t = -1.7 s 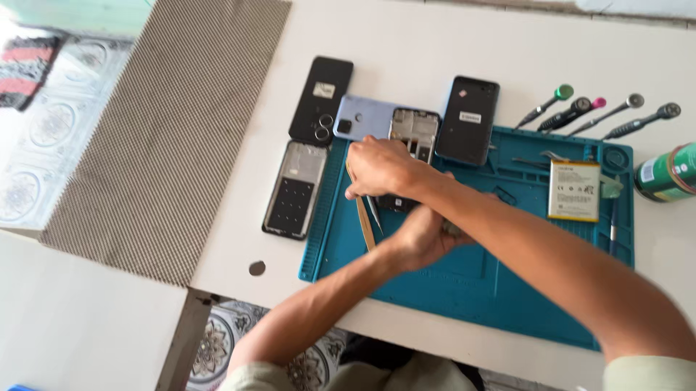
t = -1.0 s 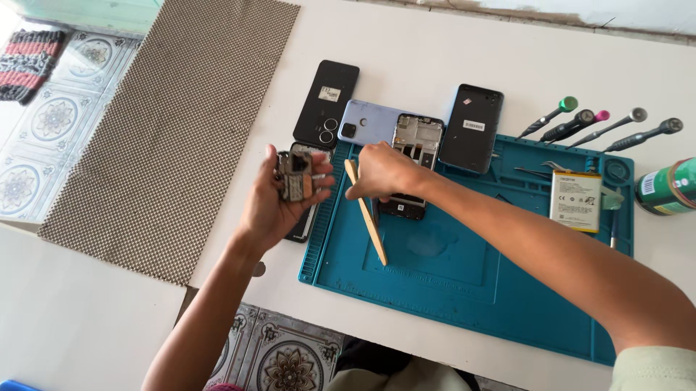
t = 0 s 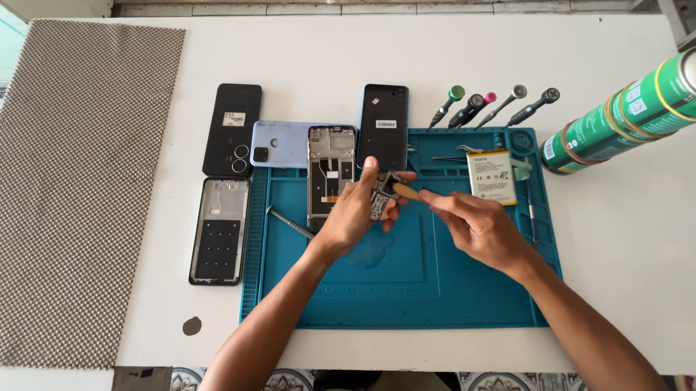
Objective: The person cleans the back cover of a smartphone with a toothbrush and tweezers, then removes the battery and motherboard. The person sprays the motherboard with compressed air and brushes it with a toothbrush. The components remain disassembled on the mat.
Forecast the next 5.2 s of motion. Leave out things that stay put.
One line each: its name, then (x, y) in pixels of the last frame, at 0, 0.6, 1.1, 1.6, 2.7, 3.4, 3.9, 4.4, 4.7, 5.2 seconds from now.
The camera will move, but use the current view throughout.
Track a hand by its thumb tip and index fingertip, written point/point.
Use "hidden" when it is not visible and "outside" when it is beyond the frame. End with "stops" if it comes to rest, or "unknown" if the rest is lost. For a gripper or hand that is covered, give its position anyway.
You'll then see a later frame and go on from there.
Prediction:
phone motherboard: (383, 195) (382, 200) (385, 203) (388, 207) (380, 204) (381, 204) (384, 207) (397, 208) (398, 209) (392, 212)
wooden toothbrush: (437, 203) (433, 208) (430, 207) (428, 207) (430, 216) (428, 224) (433, 226) (468, 198) (465, 198) (459, 208)
left hand: (367, 155)/(413, 180) (370, 161)/(408, 179) (372, 164)/(411, 189) (373, 166)/(413, 191) (360, 166)/(406, 187) (362, 166)/(406, 188) (380, 179)/(400, 185) (395, 209)/(388, 197) (396, 215)/(390, 182) (398, 212)/(371, 194)
right hand: (433, 212)/(424, 199) (434, 218)/(420, 202) (431, 220)/(414, 202) (430, 219)/(412, 203) (437, 227)/(417, 210) (435, 228)/(415, 214) (435, 236)/(422, 223) (468, 202)/(464, 189) (464, 204)/(460, 190) (455, 216)/(444, 197)

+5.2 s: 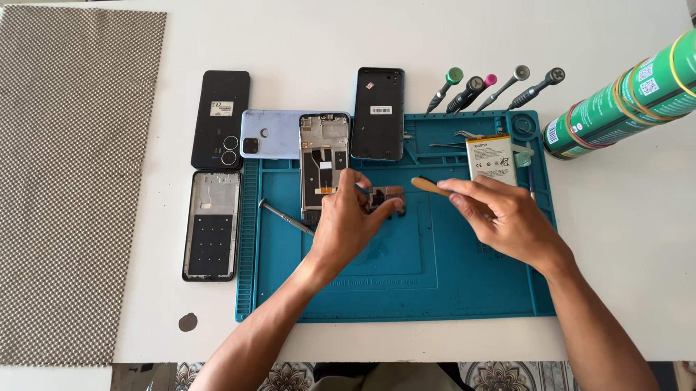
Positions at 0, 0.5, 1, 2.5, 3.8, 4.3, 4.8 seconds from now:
wooden toothbrush: (457, 197) (440, 199) (519, 162) (455, 201) (425, 211) (429, 219) (435, 219)
silver metal tweezers: (474, 135) (474, 135) (467, 132) (363, 192) (357, 206) stops
left hand: (394, 201)/(366, 183) (381, 188)/(371, 172) (438, 139)/(444, 133) (358, 201)/(360, 187) (354, 214)/(353, 204) stops
right hand: (452, 205)/(441, 186) (449, 208)/(443, 193) (516, 162)/(517, 154) (448, 206)/(442, 190) (425, 221)/(408, 201) (431, 228)/(411, 212) (433, 228)/(416, 217)

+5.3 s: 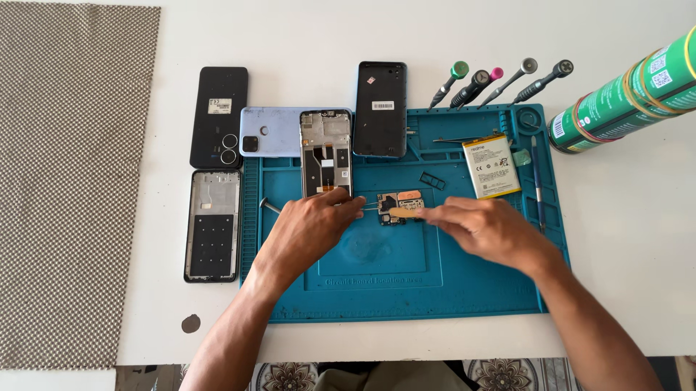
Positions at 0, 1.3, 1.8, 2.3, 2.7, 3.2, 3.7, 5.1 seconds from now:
wooden toothbrush: (437, 216) (450, 210) (447, 211) (448, 208) (438, 202) (427, 207) (425, 196) (435, 218)
right hand: (436, 227)/(420, 215) (449, 221)/(432, 208) (444, 224)/(427, 210) (446, 217)/(427, 202) (438, 214)/(419, 194) (429, 218)/(408, 196) (429, 213)/(405, 189) (437, 226)/(413, 206)

